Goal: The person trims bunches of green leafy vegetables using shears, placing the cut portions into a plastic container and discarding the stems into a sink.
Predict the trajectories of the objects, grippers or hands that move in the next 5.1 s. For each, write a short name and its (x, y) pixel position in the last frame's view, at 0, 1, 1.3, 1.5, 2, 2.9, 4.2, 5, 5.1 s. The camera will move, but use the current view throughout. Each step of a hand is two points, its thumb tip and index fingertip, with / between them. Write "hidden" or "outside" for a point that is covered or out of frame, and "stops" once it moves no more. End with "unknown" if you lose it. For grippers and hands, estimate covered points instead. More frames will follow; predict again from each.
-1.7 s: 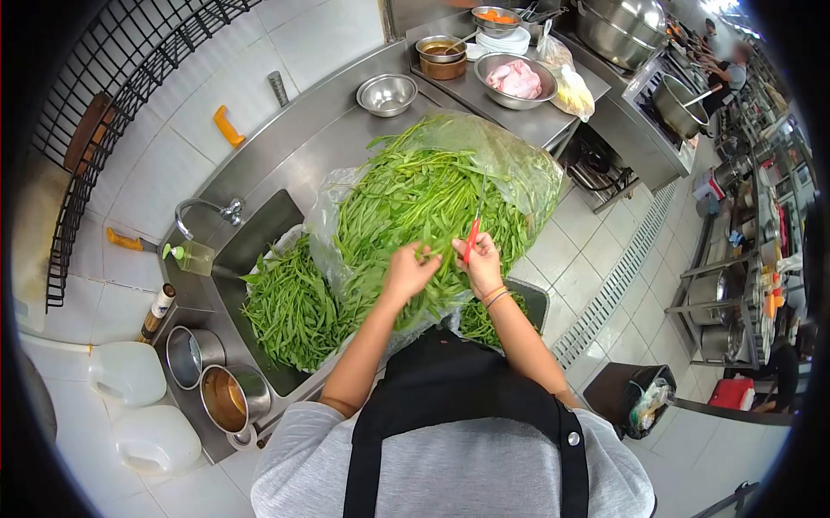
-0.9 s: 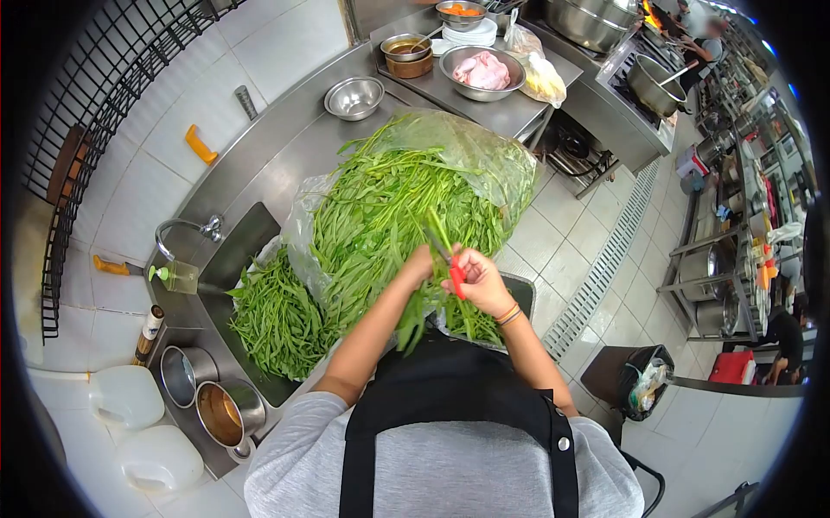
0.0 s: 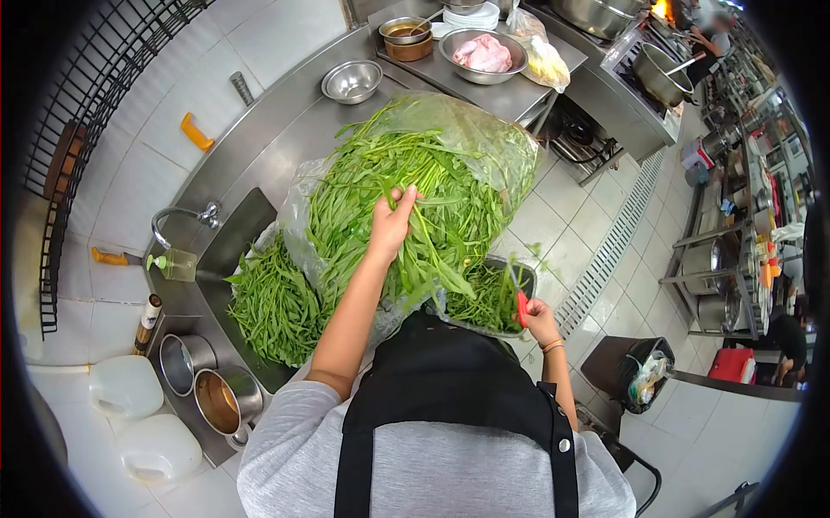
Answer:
red-handled kitchen shears: (519, 295) (525, 291) (519, 316) (513, 327) (504, 318) (453, 281) (412, 229) (435, 193) (436, 198)
small bunch of leafy greens: (415, 240) (466, 250) (465, 276) (455, 280) (273, 279) (267, 286) hidden hidden hidden
large bunch of leafy greens: hidden hidden hidden hidden hidden (394, 215) (376, 218) (387, 207) (383, 214)
left hand: (411, 188)/(414, 201) (489, 258)/(481, 245) (502, 287)/(501, 278) (492, 289)/(490, 280) (267, 274)/(255, 259) (385, 204)/(383, 206) (382, 217)/(371, 217) (391, 205)/(376, 200) (387, 213)/(372, 211)
right hand: (518, 312)/(530, 311) (526, 305)/(516, 318) (520, 326)/(515, 341) (511, 332)/(515, 349) (500, 314)/(506, 334) (461, 293)/(459, 312) (413, 237)/(422, 264) (435, 219)/(451, 217) (437, 221)/(452, 219)

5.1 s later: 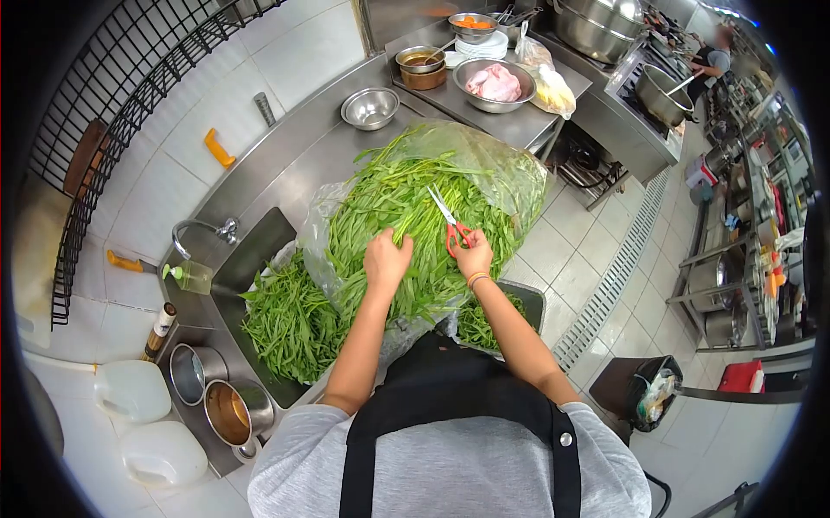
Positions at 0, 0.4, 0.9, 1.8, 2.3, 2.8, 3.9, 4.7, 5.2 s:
red-handled kitchen shears: (451, 223) (474, 249) (517, 301) (444, 260) (451, 270) (464, 262) (443, 278) (442, 267) (446, 244)
large bunch of leafy greens: (402, 236) (448, 291) (404, 237) (392, 238) (403, 237) (434, 243) (390, 250) (372, 245) (397, 256)
left hand: (406, 236)/(391, 233) (459, 294)/(448, 288) (410, 236)/(399, 231) (400, 238)/(384, 224) (410, 237)/(399, 231) (443, 249)/(432, 241) (395, 253)/(385, 253) (382, 244)/(370, 243) (404, 264)/(393, 254)
right hand: (452, 244)/(466, 243) (464, 268)/(478, 263) (509, 317)/(521, 322) (442, 269)/(450, 283) (450, 284)/(461, 296) (462, 269)/(480, 285) (442, 288)/(448, 299) (441, 278)/(451, 292) (440, 264)/(450, 273)

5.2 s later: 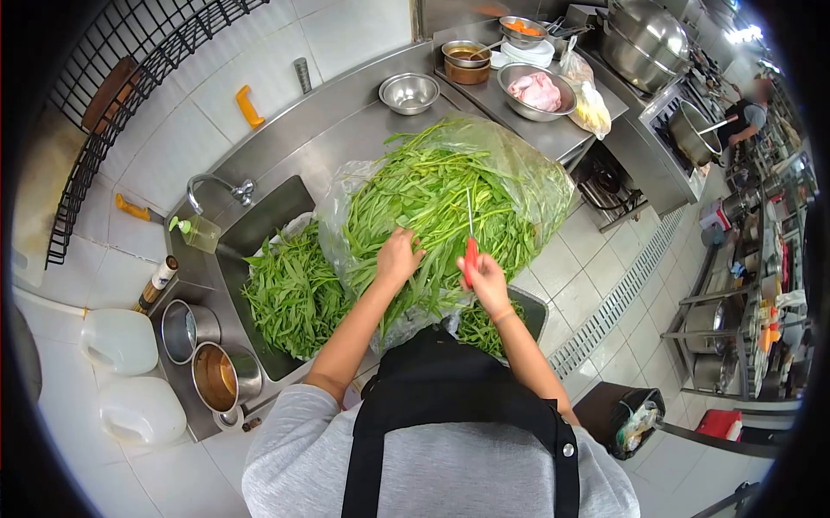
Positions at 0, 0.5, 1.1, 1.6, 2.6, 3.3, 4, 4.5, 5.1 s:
red-handled kitchen shears: (471, 241) (491, 273) (451, 280) (446, 216) (471, 197) (525, 232) (536, 281) (542, 316) (512, 344)
large bunch of leafy greens: (418, 245) (402, 244) (414, 257) (411, 247) (402, 248) (435, 243) (308, 261) (307, 279) hidden
bunch of green stems: hidden hidden hidden hidden hidden (505, 220) (523, 260) (529, 288) (502, 320)
left hand: (423, 254)/(413, 241) (408, 242)/(401, 237) (423, 260)/(417, 257) (418, 251)/(408, 244) (409, 252)/(400, 247) (450, 242)/(436, 241) (314, 222)/(299, 212) (456, 237)/(450, 233) (435, 242)/(430, 236)
right hand: (462, 260)/(469, 270) (491, 291)/(503, 292) (454, 290)/(455, 306) (436, 239)/(458, 243) (470, 222)/(485, 218) (515, 247)/(529, 247) (522, 300)/(541, 291) (537, 327)/(554, 320) (518, 354)/(529, 352)

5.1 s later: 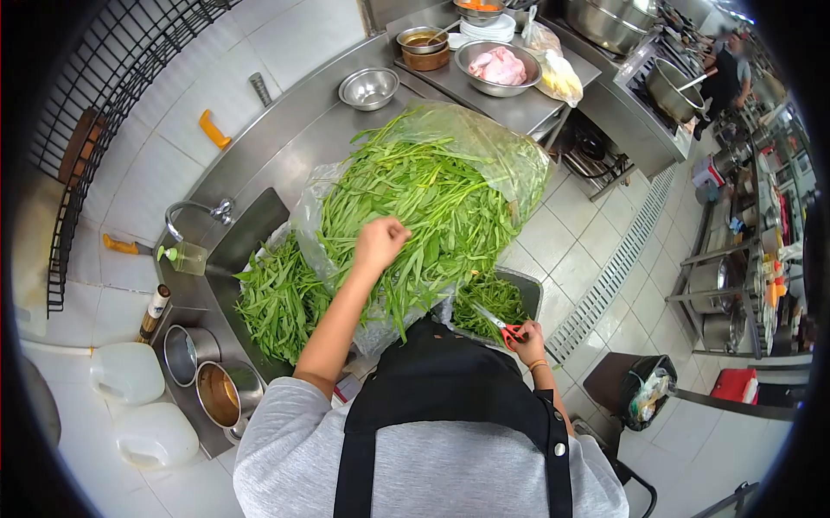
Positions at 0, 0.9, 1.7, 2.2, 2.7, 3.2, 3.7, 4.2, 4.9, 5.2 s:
red-handled kitchen shears: (503, 328) (463, 292) (454, 272) (475, 211) (473, 211) (490, 281) (460, 289) (447, 259) (432, 261) (470, 254)
bunch of leafy greens: (410, 236) (396, 255) (407, 266) (388, 270) (254, 301) (276, 295) hidden hidden hidden hidden
few leafy green stalks: hidden hidden hidden hidden hidden hidden (410, 268) (382, 237) (351, 273) (262, 271)
left hand: (406, 235)/(400, 230) (400, 252)/(390, 250) (417, 269)/(407, 262) (390, 253)/(364, 232) (220, 252)/(213, 257) (440, 250)/(428, 247) (422, 266)/(414, 266) (384, 234)/(373, 231) (344, 249)/(338, 249) (254, 250)/(243, 252)
right hand: (511, 337)/(522, 334) (467, 308)/(472, 317) (454, 281)/(462, 295) (459, 228)/(473, 237) (478, 231)/(492, 233) (497, 296)/(508, 298) (462, 302)/(467, 312) (449, 269)/(453, 283) (434, 274)/(449, 283) (468, 264)/(477, 280)

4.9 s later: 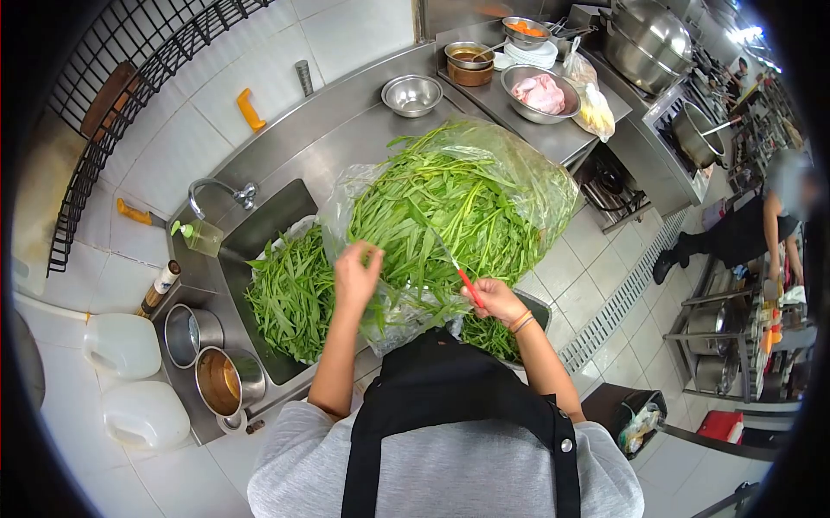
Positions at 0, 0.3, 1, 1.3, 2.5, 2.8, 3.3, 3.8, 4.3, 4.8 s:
red-handled kitchen shears: (463, 276) (500, 274) (509, 280) (494, 279) (526, 316) (509, 307) (523, 271) (528, 321) (513, 306) (520, 278)
few leafy green stalks: (383, 278) (285, 263) hidden hidden hidden hidden hidden hidden hidden hidden
left hand: (379, 253)/(372, 253) (280, 240)/(268, 240) (485, 244)/(484, 238) (462, 240)/(459, 234) (332, 225)/(328, 219) (437, 221)/(430, 213) (499, 306)/(494, 302) (461, 229)/(455, 220) (448, 267)/(451, 259) (400, 279)/(380, 251)
right hand: (464, 289)/(476, 299) (498, 283)/(503, 300) (506, 287)/(509, 308) (489, 294)/(500, 304) (526, 329)/(537, 334) (500, 321)/(516, 331) (514, 291)/(530, 288) (527, 328)/(526, 344) (510, 318)/(510, 333) (510, 295)/(524, 304)

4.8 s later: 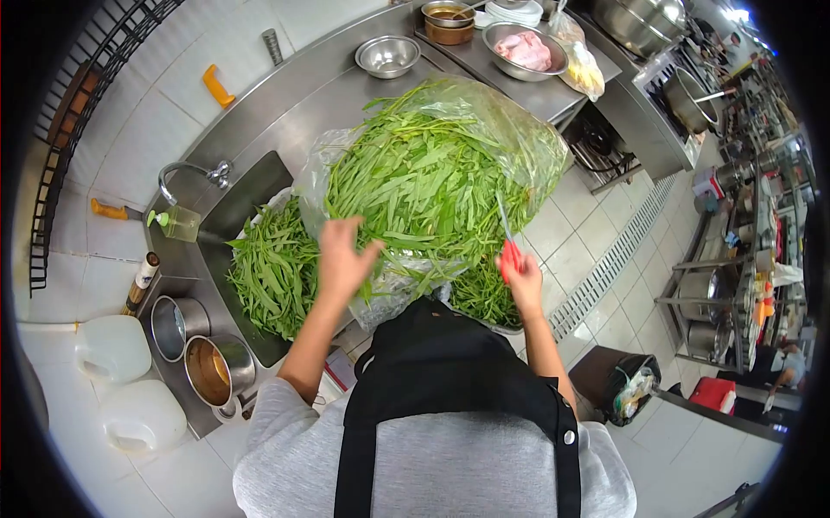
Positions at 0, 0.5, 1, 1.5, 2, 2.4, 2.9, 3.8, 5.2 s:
red-handled kitchen shears: (510, 241) (505, 230) (531, 280) (533, 287) (495, 255) (481, 259) (467, 261) (409, 215) (459, 196)
long leafy green stalk: hidden hidden hidden hidden (397, 163) (414, 159) (325, 103) (333, 47) (298, 134)
left hand: (381, 247)/(358, 219) (420, 256)/(415, 248) (502, 296)/(502, 272) (488, 218)/(483, 211) (375, 161)/(368, 149) (407, 163)/(400, 158) (322, 117)/(330, 117) (330, 35)/(340, 30) (276, 115)/(279, 111)
right hand: (500, 259)/(515, 268) (506, 250)/(516, 249) (530, 294)/(540, 296) (524, 303)/(534, 306) (491, 272)/(504, 279) (479, 280)/(491, 287) (468, 281)/(481, 286) (408, 233)/(435, 236) (463, 198)/(459, 225)

